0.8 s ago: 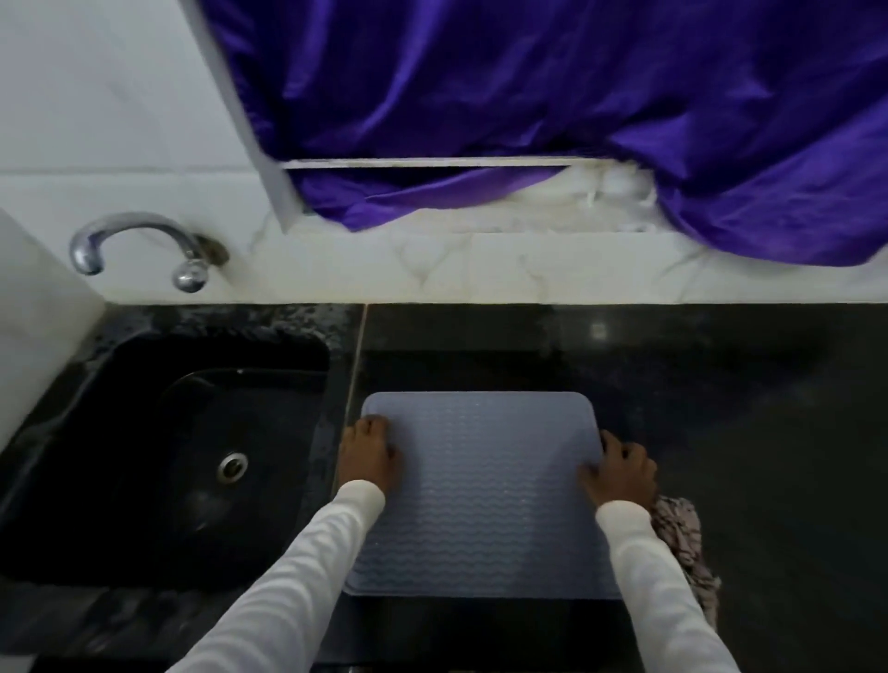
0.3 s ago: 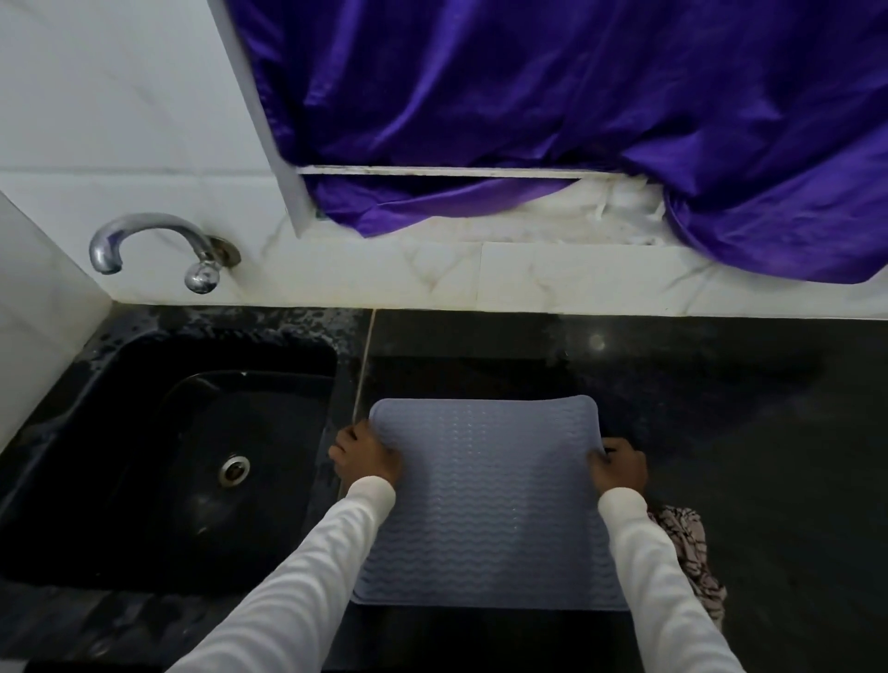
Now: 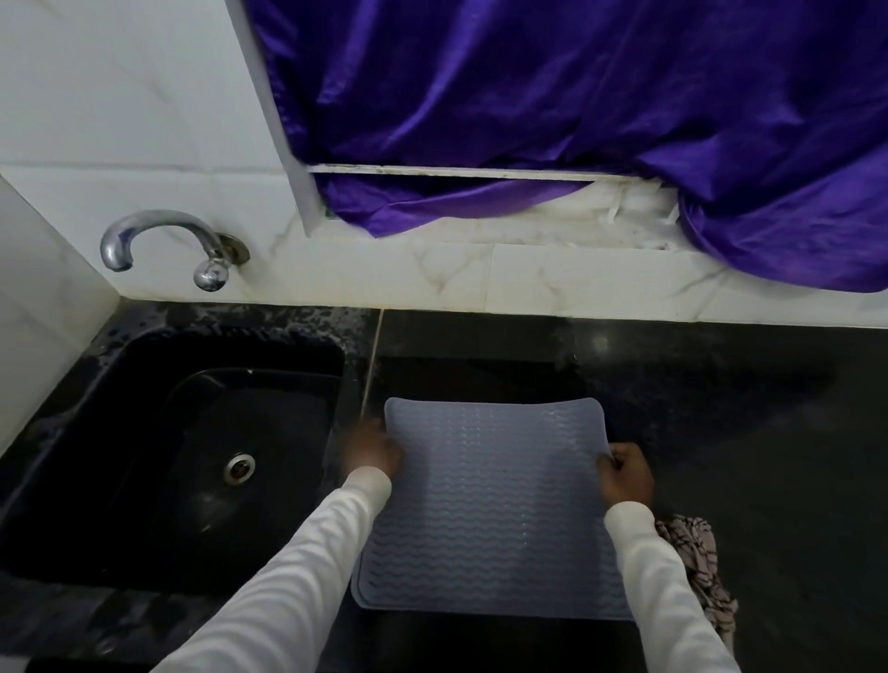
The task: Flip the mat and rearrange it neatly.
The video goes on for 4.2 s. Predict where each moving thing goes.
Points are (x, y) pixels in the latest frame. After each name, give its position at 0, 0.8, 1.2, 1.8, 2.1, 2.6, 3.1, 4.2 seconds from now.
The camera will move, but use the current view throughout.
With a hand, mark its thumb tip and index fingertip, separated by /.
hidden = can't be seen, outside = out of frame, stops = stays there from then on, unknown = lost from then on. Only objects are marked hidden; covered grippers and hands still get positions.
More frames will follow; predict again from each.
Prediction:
grey silicone drying mat: (494, 505) (490, 466) (481, 394) (478, 387) stops
left hand: (392, 445)/(383, 430) (373, 398)/(382, 374) unknown
right hand: (605, 461)/(602, 454) (604, 420)/(591, 405) (565, 341)/(554, 329) (569, 341)/(559, 327) (562, 343)/(559, 333) (571, 400)/(573, 383) (581, 405)/(588, 371) (597, 419)/(591, 406)

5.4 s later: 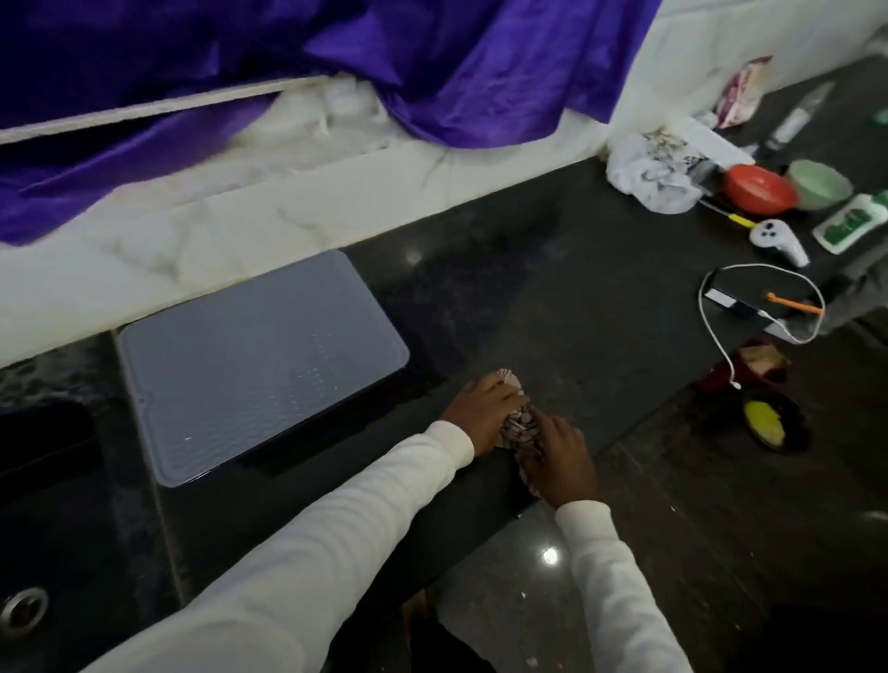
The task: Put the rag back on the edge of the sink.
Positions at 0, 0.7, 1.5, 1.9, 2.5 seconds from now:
pink and black patterned rag: (518, 423) (475, 405) (108, 497) outside outside
left hand: (504, 432)/(525, 392) (447, 404)/(458, 377) (45, 567)/(8, 550) outside outside
right hand: (526, 455)/(534, 414) (496, 421)/(491, 394) (128, 483)/(81, 479) outside outside

